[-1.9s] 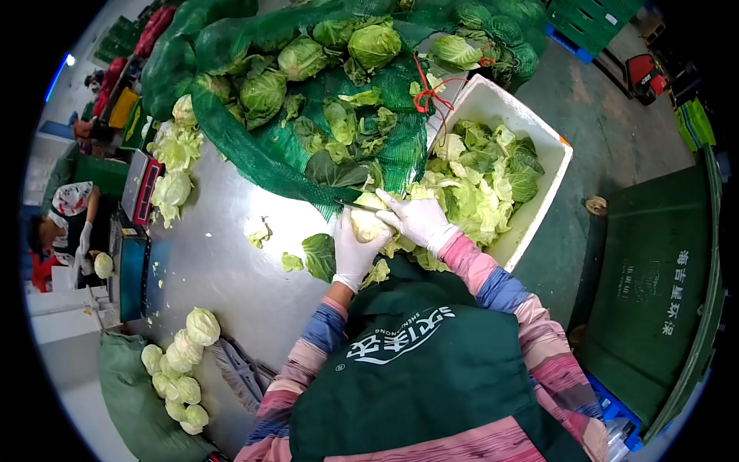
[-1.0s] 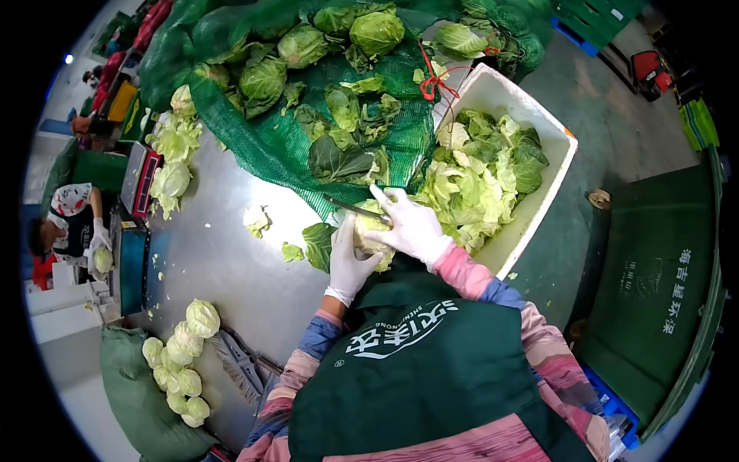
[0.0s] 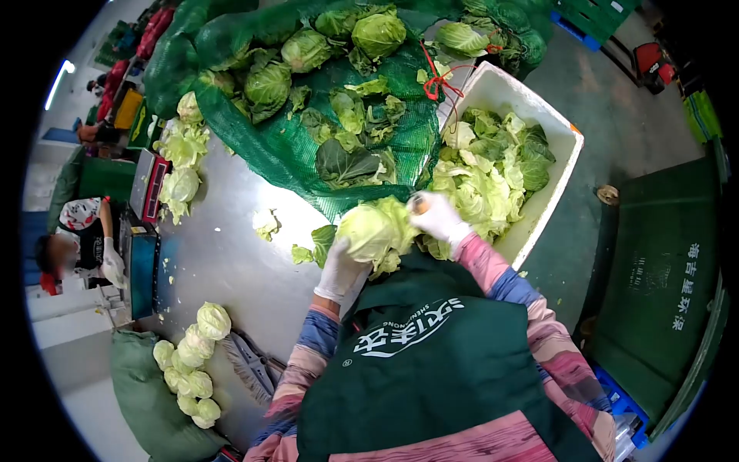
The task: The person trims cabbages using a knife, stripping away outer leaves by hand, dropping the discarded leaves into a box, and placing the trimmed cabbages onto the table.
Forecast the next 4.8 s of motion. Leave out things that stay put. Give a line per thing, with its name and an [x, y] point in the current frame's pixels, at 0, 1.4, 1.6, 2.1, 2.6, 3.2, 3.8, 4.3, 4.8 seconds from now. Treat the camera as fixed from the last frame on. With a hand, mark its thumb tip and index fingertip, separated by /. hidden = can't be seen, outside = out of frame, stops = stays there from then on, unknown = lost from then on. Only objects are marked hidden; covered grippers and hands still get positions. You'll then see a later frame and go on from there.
small knife: [417, 199] [453, 146] [414, 196] [413, 200] [446, 191] [435, 162] [415, 179] [406, 189] [396, 199]
cabbage head: [372, 231] [329, 224] [284, 247] [150, 275] stops
cabbage head: [267, 85] [267, 85] [267, 85] [267, 85] [267, 78] [336, 119] [387, 174] [394, 169] [357, 196]
left hand: [353, 239]/[357, 222] [300, 230]/[337, 208] [262, 254]/[282, 234] [231, 117]/[250, 114] [279, 94]/[250, 65] [347, 131]/[311, 105] [405, 185]/[357, 161] [416, 191]/[374, 153] [353, 206]/[321, 200]
right hand: [410, 217]/[410, 207] [454, 169]/[463, 150] [416, 209]/[417, 195] [412, 213]/[411, 199] [439, 200]/[441, 191] [429, 174]/[434, 159] [423, 205]/[429, 190] [431, 188]/[435, 187] [397, 220]/[400, 207]

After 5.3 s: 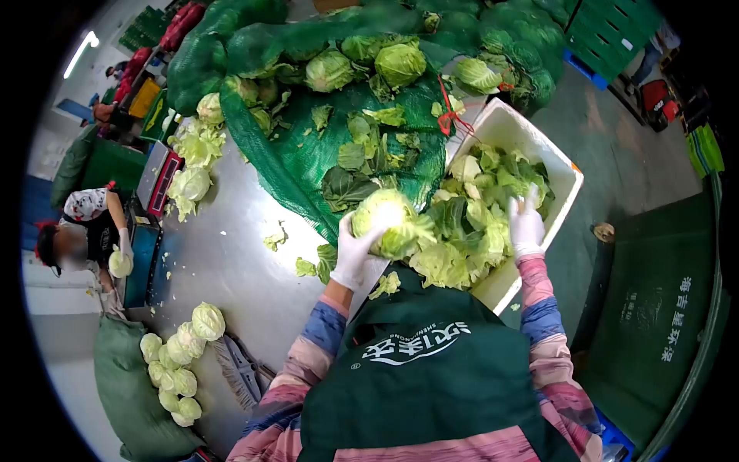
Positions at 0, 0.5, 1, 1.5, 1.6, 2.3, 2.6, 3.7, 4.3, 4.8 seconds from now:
small knife: [420, 211] [435, 200] [448, 191] [390, 198] [392, 197] [403, 191] [385, 199] [385, 198] [398, 196] [410, 193]
cabbage head: [385, 222] [384, 224] [371, 227] [387, 220] [389, 220] [383, 214] [389, 208] [394, 204] [390, 209] [398, 208]
left hand: [381, 226]/[360, 212] [385, 225]/[364, 209] [354, 233]/[349, 230] [388, 217]/[367, 201] [388, 220]/[366, 200] [385, 210]/[348, 192] [409, 221]/[365, 191] [403, 228]/[376, 186] [398, 222]/[381, 209] [415, 224]/[385, 188]
right hand: [512, 202]/[529, 186] [405, 217]/[407, 195] [451, 204]/[467, 191] [398, 210]/[408, 188] [398, 199]/[415, 199] [401, 204]/[415, 192] [395, 210]/[402, 181] [402, 207]/[401, 172] [407, 190]/[419, 168] [414, 206]/[420, 170]

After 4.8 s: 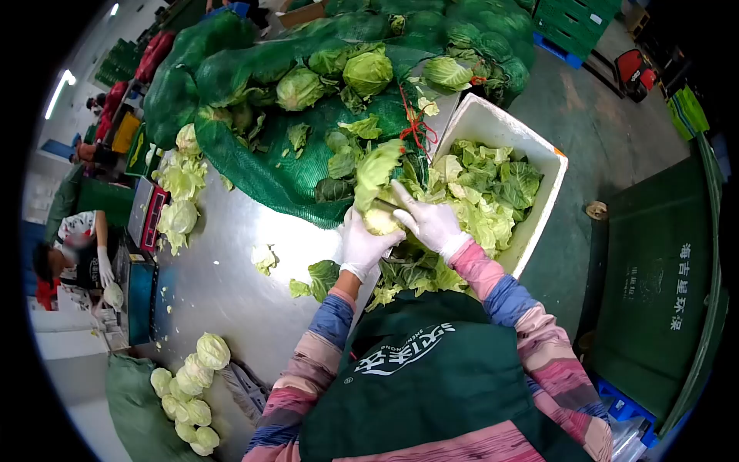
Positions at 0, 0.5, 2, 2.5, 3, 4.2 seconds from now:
small knife: [390, 204] hidden hidden hidden hidden [419, 191]
cabbage head: [381, 219] [383, 218] [379, 232] [371, 239] [346, 239] [150, 299]
left hand: [400, 234]/[366, 201] [403, 236]/[364, 203] [396, 250]/[357, 219] [383, 264]/[347, 225] [319, 236]/[350, 228] [225, 206]/[243, 208]
right hand: [396, 217]/[398, 180] [389, 211]/[393, 185] [412, 216]/[433, 203] [410, 214]/[415, 207] [428, 226]/[435, 225] [415, 198]/[421, 187]

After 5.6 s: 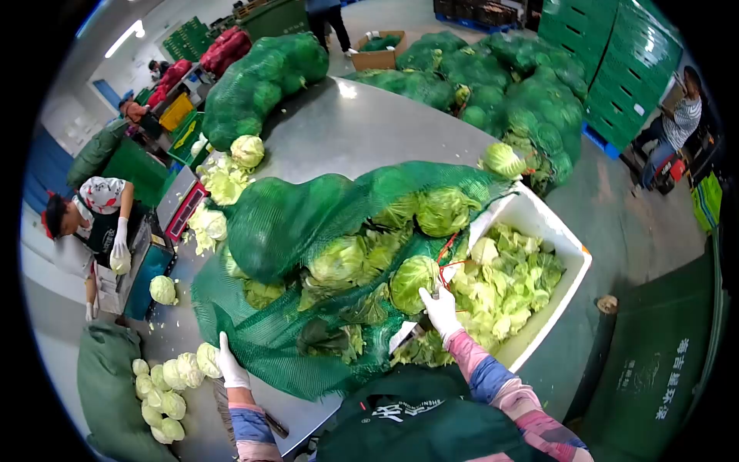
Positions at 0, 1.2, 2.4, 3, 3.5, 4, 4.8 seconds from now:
small knife: [436, 284] [342, 246] [392, 280] [392, 289] [448, 276] [441, 293] [446, 289]
cabbage head: hidden hidden [293, 437] [294, 387] [396, 290] [416, 287] [415, 298]
open green mesh sack of cabbages: [335, 266] [292, 242] [340, 262] stops
left hand: [222, 334]/[225, 329] [189, 138]/[202, 138] [260, 456]/[276, 450] [276, 400]/[287, 387] [399, 303]/[374, 269] [422, 298]/[395, 261] [416, 317]/[390, 274]
right hand: [421, 289]/[426, 283] [321, 254]/[346, 208] [388, 298]/[391, 281] [385, 301]/[388, 284] [447, 299]/[452, 291] [440, 304]/[446, 296] [446, 306]/[452, 298]

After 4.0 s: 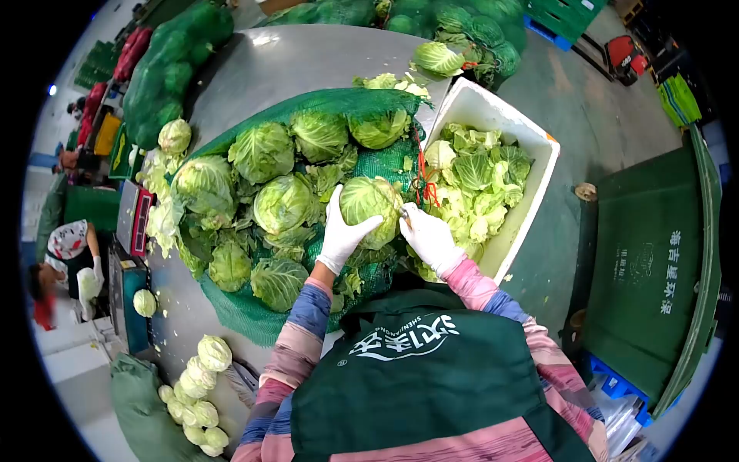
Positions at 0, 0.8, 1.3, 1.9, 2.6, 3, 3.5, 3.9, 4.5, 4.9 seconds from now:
small knife: [398, 209] [405, 203] [365, 230] [351, 225] [382, 198] hidden hidden hidden hidden [361, 217]
cabbage head: [369, 210] [372, 223] [335, 236] [349, 242] [350, 257] [345, 244] [347, 241] [347, 245] [350, 245] [343, 253]
large green cabbage leaf: hidden hidden [276, 128] [369, 166] stops
left hand: [378, 220]/[340, 189] [378, 242]/[338, 204] [300, 214]/[267, 203] [345, 247]/[318, 225] [352, 276]/[314, 240] [348, 254]/[311, 239] [353, 250]/[316, 240] [342, 256]/[312, 239] [354, 259]/[318, 232] [339, 269]/[310, 245]
right hand: [400, 221]/[405, 211] [409, 222]/[414, 212] [364, 245]/[360, 213] [370, 239]/[361, 209] [394, 181]/[399, 175] [372, 244]/[374, 216] [368, 223]/[369, 209] [406, 211]/[413, 179] [363, 207]/[367, 209] [357, 237]/[372, 206]

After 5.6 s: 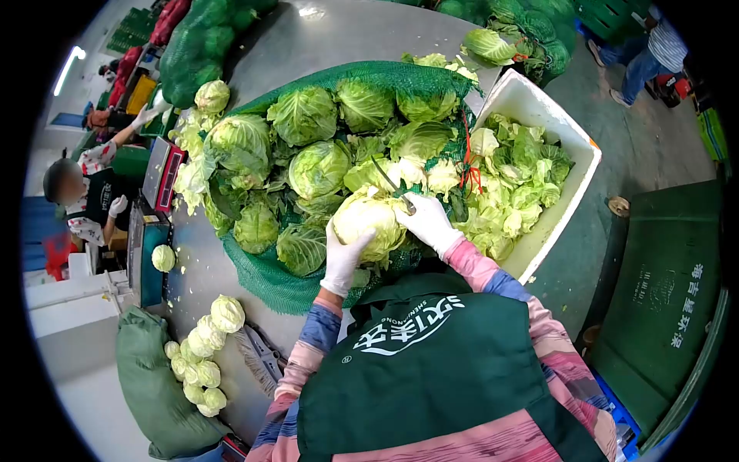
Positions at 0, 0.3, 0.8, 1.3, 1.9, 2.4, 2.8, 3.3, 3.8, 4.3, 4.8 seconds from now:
small knife: [390, 182] [438, 184] [385, 193] [407, 170] [393, 176] [385, 177] [407, 183] [417, 174] [411, 169] [405, 165] [454, 168]
cabbage head: [368, 225] [383, 214] [383, 210] [379, 219] [374, 225] [367, 221] [345, 225] [392, 195] [403, 198] [387, 198] [392, 196]
left hand: [370, 233]/[343, 212] [398, 232]/[353, 198] [399, 227]/[352, 194] [391, 239]/[353, 203] [381, 252]/[344, 209] [371, 220]/[342, 219] [329, 234]/[340, 225] [405, 225]/[368, 170] [410, 231]/[375, 175] [395, 237]/[359, 177] [408, 207]/[354, 176]
right hand: [395, 212]/[402, 203] [432, 197]/[445, 194] [397, 206]/[399, 176] [399, 199]/[426, 163] [396, 193]/[405, 182] [382, 198]/[400, 193] [411, 198]/[420, 198] [425, 191]/[432, 165] [425, 155]/[430, 153] [402, 192]/[417, 163] [441, 187]/[453, 169]

